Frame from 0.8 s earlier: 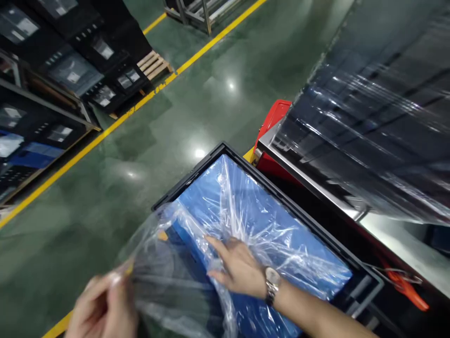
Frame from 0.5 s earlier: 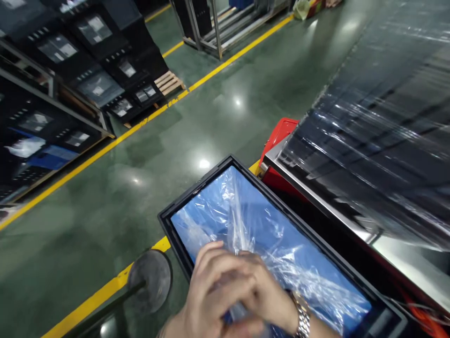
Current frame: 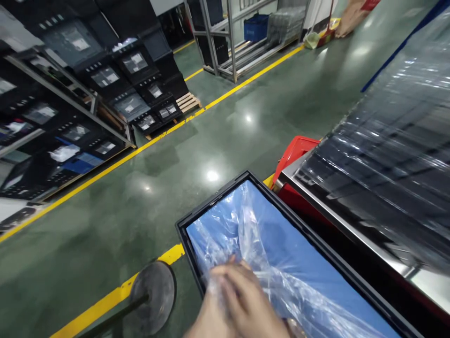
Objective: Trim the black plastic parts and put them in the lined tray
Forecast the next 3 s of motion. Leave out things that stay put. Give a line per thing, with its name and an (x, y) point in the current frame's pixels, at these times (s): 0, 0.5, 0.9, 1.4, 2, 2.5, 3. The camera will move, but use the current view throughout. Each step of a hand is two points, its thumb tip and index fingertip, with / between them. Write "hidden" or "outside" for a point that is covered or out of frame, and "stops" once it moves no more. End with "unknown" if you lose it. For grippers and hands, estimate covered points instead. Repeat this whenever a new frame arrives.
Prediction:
left hand: (222, 275)/(227, 271) (229, 265)/(234, 251) (237, 269)/(234, 279) (233, 279)/(237, 272) (251, 268)/(233, 282) (225, 230)/(226, 236) (252, 261)/(253, 263)
right hand: (222, 284)/(209, 279) (253, 261)/(243, 262) (247, 272)/(240, 274) (241, 260)/(238, 267) (241, 287)/(242, 287) (284, 306)/(283, 328) (233, 266)/(231, 281)

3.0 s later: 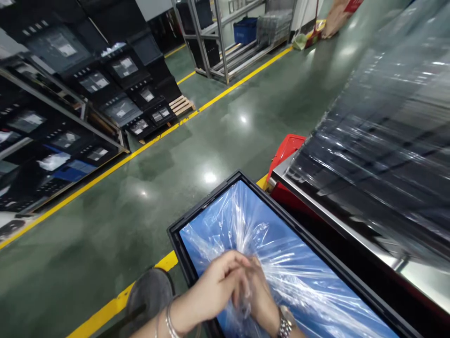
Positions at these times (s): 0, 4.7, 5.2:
clear plastic liner bag: (253, 263) hidden (239, 237)

